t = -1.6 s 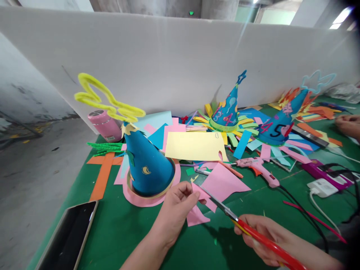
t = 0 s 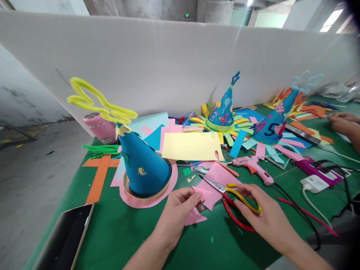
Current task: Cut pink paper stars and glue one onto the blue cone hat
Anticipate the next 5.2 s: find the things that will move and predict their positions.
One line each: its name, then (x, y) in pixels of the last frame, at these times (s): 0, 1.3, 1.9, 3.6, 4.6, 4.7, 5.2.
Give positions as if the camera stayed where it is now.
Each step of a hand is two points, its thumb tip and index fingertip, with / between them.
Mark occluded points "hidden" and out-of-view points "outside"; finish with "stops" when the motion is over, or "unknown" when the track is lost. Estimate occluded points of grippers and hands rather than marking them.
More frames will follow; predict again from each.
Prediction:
small pink paper cutout: (200, 194) (201, 200) (200, 202) stops
smartphone: (67, 236) hidden (98, 243) (92, 261) stops
right hand: (236, 203)/(234, 190) (206, 201)/(205, 202) (203, 204)/(203, 204) stops

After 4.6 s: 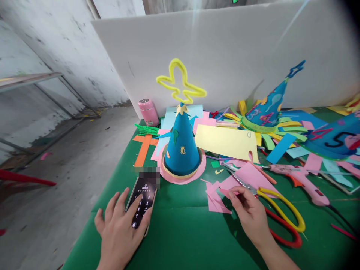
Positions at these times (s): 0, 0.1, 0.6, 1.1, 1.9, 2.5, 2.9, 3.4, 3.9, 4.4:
left hand: (146, 208)/(142, 198) (145, 208)/(142, 198) (149, 208)/(146, 197) (153, 208)/(151, 196) (147, 213)/(133, 194) (148, 218)/(136, 198) (143, 231)/(142, 217) (143, 236)/(145, 223) (145, 235)/(146, 222) (149, 232)/(147, 210)

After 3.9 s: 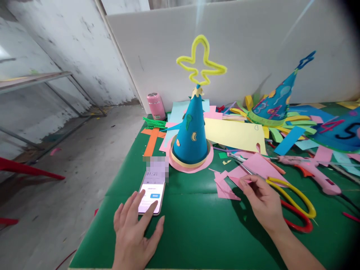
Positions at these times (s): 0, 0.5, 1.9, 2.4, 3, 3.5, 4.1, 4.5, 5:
left hand: (156, 215)/(158, 204) (160, 213)/(158, 194) (152, 218)/(155, 203) unknown

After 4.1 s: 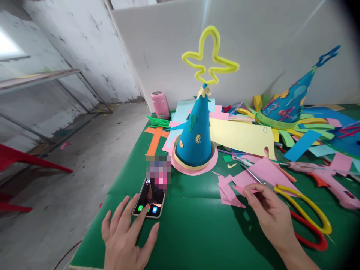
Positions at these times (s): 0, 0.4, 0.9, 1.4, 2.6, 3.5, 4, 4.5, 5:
smartphone: (152, 189) (152, 189) (152, 189) (152, 189) (152, 189) (160, 189) stops
left hand: (150, 223)/(150, 209) (150, 218)/(150, 201) (155, 194)/(150, 180) (163, 178)/(157, 166) (154, 213)/(142, 189) (161, 218)/(158, 198) (159, 222)/(161, 212) (157, 222)/(162, 212) (155, 222)/(161, 212)

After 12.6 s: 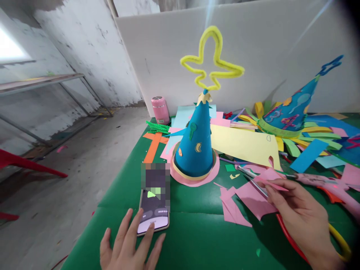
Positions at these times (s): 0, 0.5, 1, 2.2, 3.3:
small pink paper cutout: (268, 183) (269, 183) (270, 183) (259, 185) (240, 193)
smartphone: (155, 200) (149, 194) (146, 191) stops
left hand: (154, 235)/(153, 227) (145, 230)/(146, 221) (144, 224)/(134, 203) (211, 214)/(213, 207) (248, 196)/(245, 202)
right hand: (266, 190)/(267, 183) (267, 190)/(268, 183) (268, 191)/(268, 183) (262, 189)/(255, 183) (247, 193)/(248, 201)

